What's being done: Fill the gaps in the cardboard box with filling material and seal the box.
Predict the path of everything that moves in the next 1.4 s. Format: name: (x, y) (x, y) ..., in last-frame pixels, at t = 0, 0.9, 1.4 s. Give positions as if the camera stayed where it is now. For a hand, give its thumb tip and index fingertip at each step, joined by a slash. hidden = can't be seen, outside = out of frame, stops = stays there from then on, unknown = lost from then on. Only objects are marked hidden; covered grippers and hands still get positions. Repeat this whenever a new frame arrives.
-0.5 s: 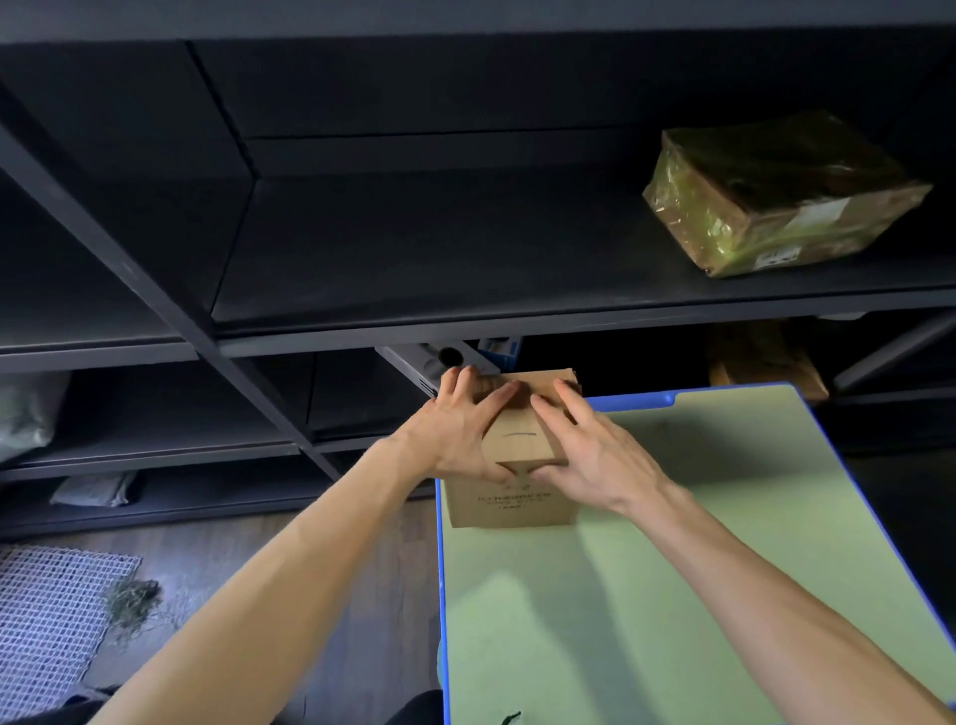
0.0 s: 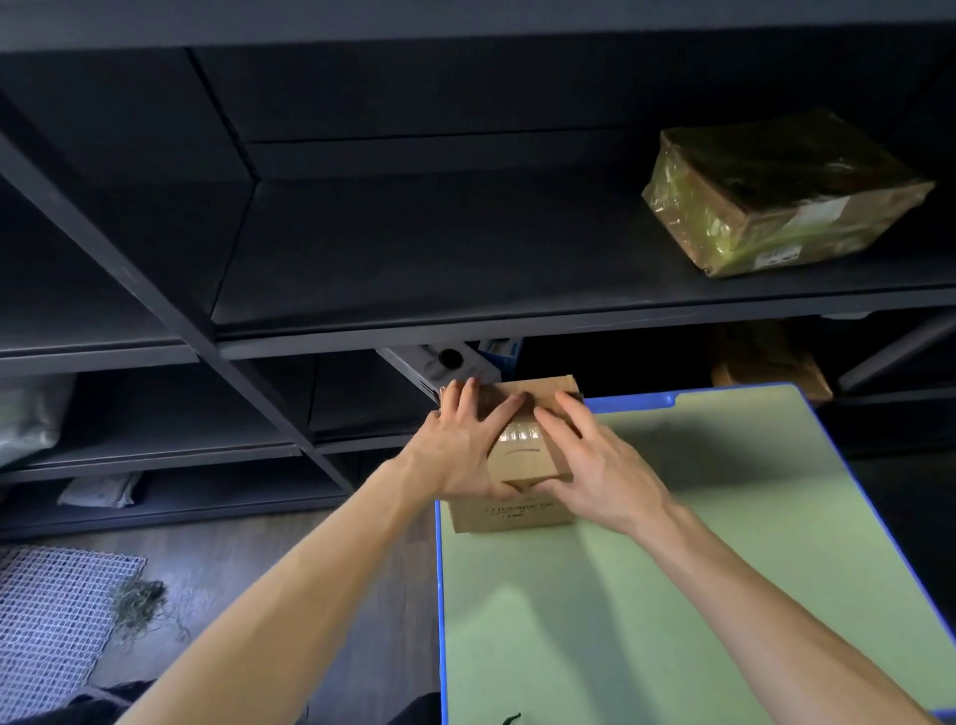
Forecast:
left hand: (526, 495)/(519, 391) (539, 512)/(520, 402) (534, 504)/(503, 430)
right hand: (532, 487)/(542, 404) (536, 508)/(547, 420) (532, 506)/(557, 421)

